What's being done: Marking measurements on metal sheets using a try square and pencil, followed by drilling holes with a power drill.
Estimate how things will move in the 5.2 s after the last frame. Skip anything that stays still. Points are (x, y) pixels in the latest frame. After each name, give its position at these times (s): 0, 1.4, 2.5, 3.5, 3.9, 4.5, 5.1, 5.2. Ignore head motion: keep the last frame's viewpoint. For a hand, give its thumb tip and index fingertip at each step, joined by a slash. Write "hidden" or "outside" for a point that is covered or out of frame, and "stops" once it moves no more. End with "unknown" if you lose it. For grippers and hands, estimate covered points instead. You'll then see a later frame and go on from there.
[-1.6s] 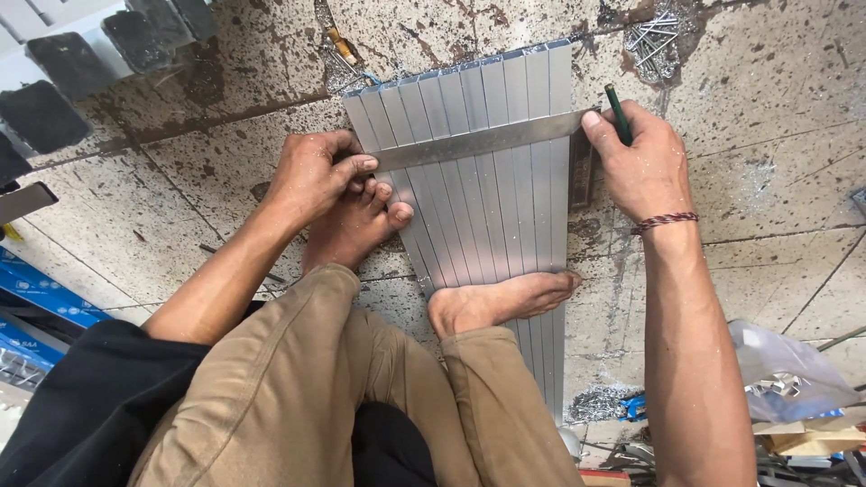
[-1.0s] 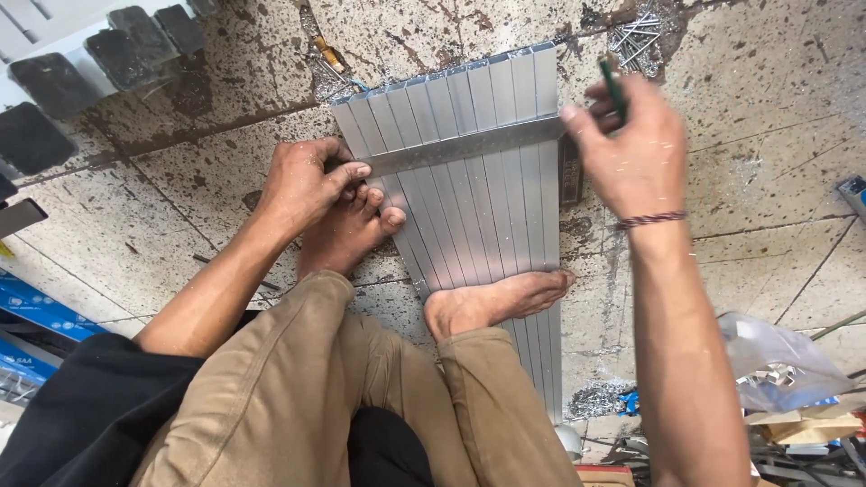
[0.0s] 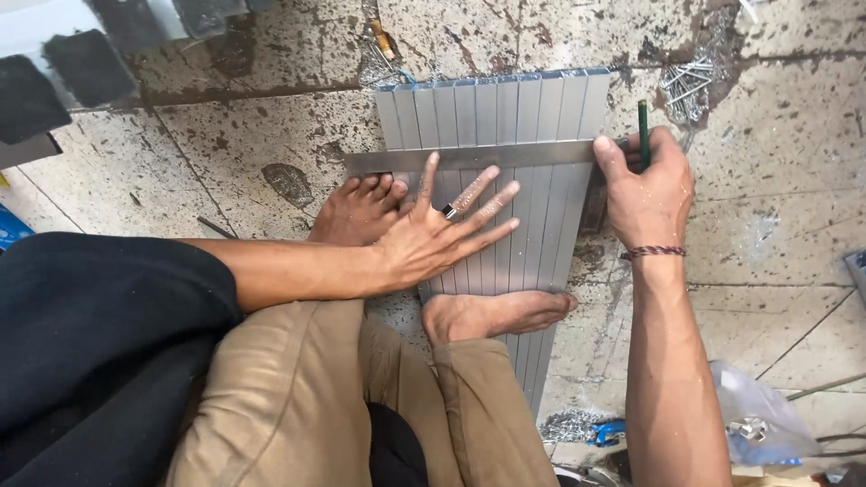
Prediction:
metal try square: (494, 156) (501, 156) (500, 157) (487, 156) (575, 153) (576, 152) (474, 160) (475, 161)
green pencil: (644, 134) (649, 140) (681, 131) (477, 124) (455, 135) (459, 127) (555, 113) (566, 113)
left hand: (454, 231)/(522, 221) (453, 227)/(510, 207) (454, 210)/(515, 199) (459, 222)/(508, 205) (460, 223)/(489, 207) (456, 225)/(490, 208) (458, 216)/(515, 206) (462, 220)/(519, 205)
right hand: (601, 139)/(622, 151) (602, 141)/(622, 151) (646, 140)/(653, 133) (469, 121)/(456, 120) (445, 130)/(437, 128) (448, 122)/(447, 126) (539, 107)/(544, 129) (552, 103)/(551, 119)

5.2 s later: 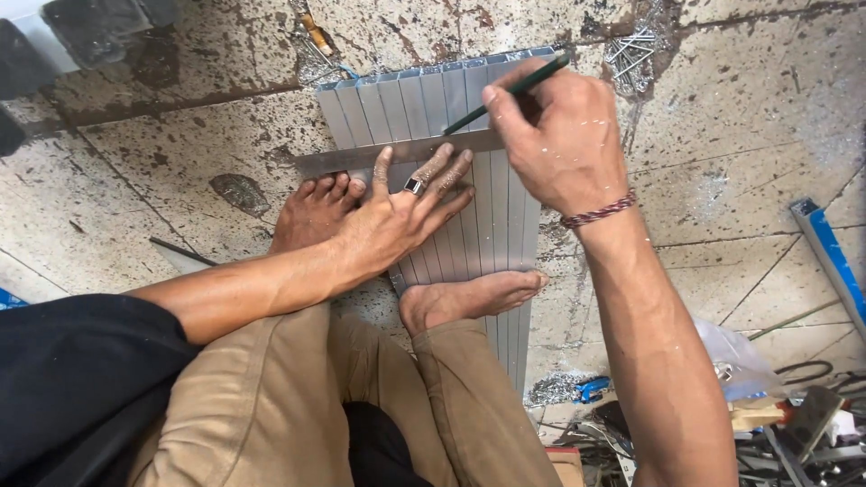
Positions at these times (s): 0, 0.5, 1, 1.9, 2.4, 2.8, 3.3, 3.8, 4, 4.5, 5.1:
metal try square: (426, 149) (460, 142) (463, 138) (468, 136) (469, 137) (467, 140) (459, 141) (463, 142) (462, 142) (421, 149) (521, 131)
green pencil: (506, 95) (591, 80) (603, 75) (622, 78) (643, 81) (630, 85) (540, 109) (626, 88) (616, 92) (465, 87) (382, 141)
left hand: (420, 211)/(475, 190) (419, 208)/(479, 186) (423, 204)/(480, 184) (421, 200)/(485, 184) (420, 198)/(486, 185) (421, 197)/(485, 186) (428, 205)/(485, 185) (423, 202)/(482, 185) (423, 203)/(484, 184) (415, 211)/(471, 190) (406, 219)/(447, 194)
right hand: (490, 85)/(492, 102) (577, 71)/(568, 90) (588, 64)/(579, 85) (610, 61)/(595, 89) (622, 61)/(617, 83) (612, 69)/(610, 82) (522, 99)/(536, 108) (607, 71)/(602, 86) (595, 78)/(602, 94) (458, 95)/(483, 105) (372, 138)/(361, 141)

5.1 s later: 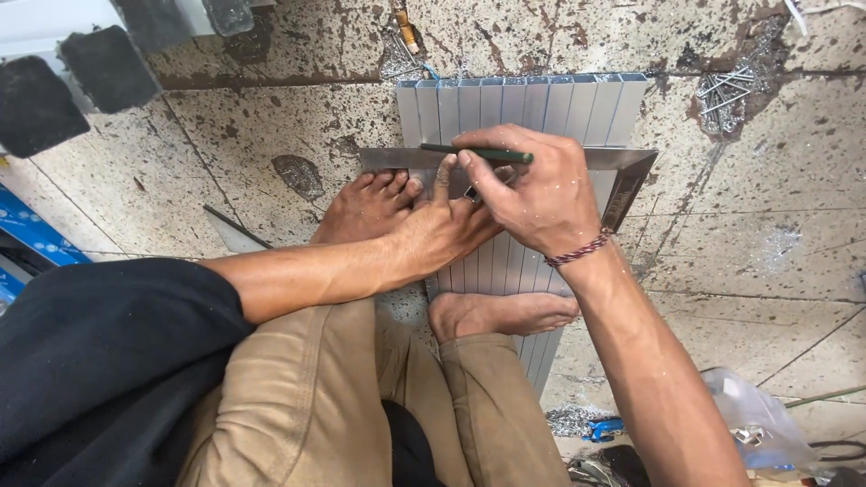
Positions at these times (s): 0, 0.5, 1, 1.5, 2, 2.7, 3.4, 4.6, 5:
metal try square: (595, 160) (498, 159) (510, 153) (516, 149) (572, 145) outside (624, 354) stops
green pencil: (476, 153) (616, 147) (710, 162) (822, 199) (765, 212) outside (624, 420) stops
left hand: (461, 229)/(508, 210) (474, 217)/(542, 210) (482, 216)/(551, 210) (496, 226)/(556, 214) (483, 279)/(557, 280) (541, 319)/(572, 327) (483, 353)/(574, 374) unknown
right hand: (464, 148)/(452, 149) (596, 139)/(594, 139) (698, 148)/(686, 162) (836, 168)/(766, 163) (736, 226)/(732, 218) outside (615, 467)/(617, 469) (347, 472)/(340, 463) outside

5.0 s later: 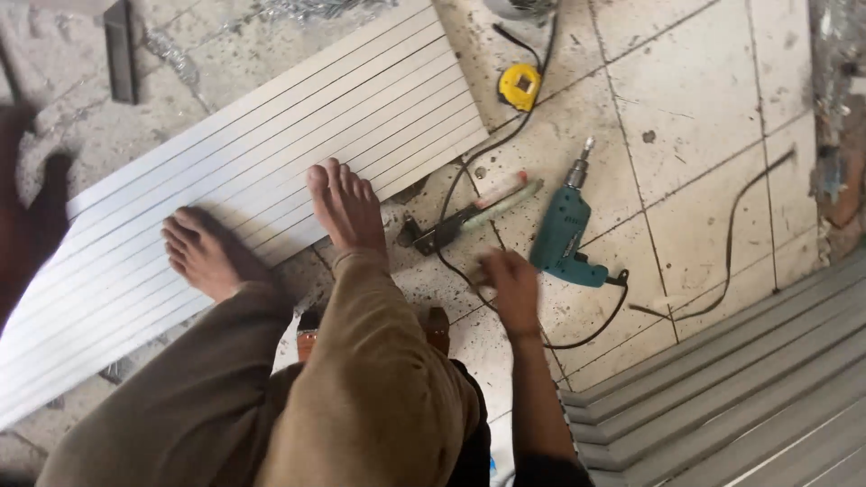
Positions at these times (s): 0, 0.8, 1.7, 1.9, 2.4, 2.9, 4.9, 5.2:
teal power drill: (562, 233) (562, 233) (562, 233) (563, 219) (562, 227) (601, 189) (478, 227) (491, 221)
set of aluminium bars: (176, 203) (164, 183) (170, 189) (138, 209) (155, 196) hidden hidden hidden
left hand: (101, 117)/(74, 73) (352, 83)/(305, 36) (287, 136)/(238, 84) (275, 130)/(229, 83) (272, 137)/(226, 90) unknown
right hand: (484, 251)/(476, 257) (423, 88)/(457, 51) (450, 138)/(487, 123) (527, 227)/(577, 185) (512, 262)/(559, 210) (275, 164)/(271, 153) (275, 168)/(279, 156) (268, 167)/(297, 151)

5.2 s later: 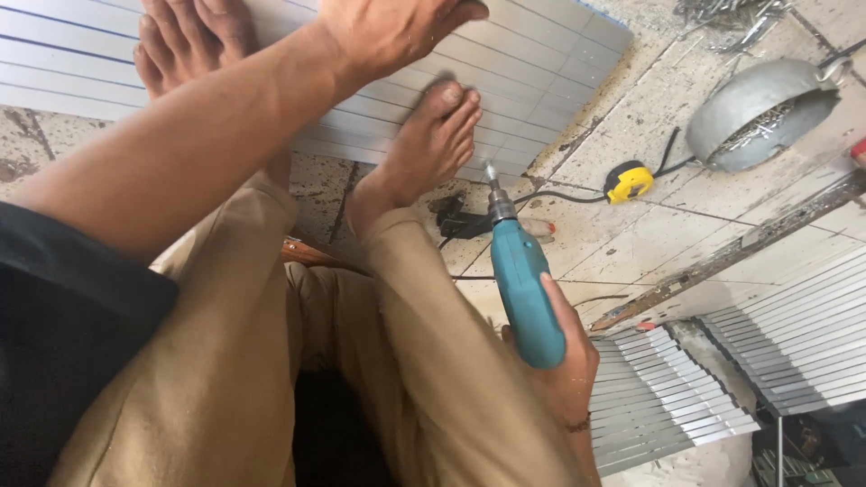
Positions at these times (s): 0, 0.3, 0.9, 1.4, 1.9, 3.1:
teal power drill: (524, 284) (528, 284) (536, 293) (534, 315) (517, 342) (461, 426)
right hand: (443, 100)/(473, 98) (509, 328)/(560, 281) (514, 334)/(562, 288) (513, 352)/(556, 304) (487, 366)/(545, 327) (86, 281)/(46, 212)

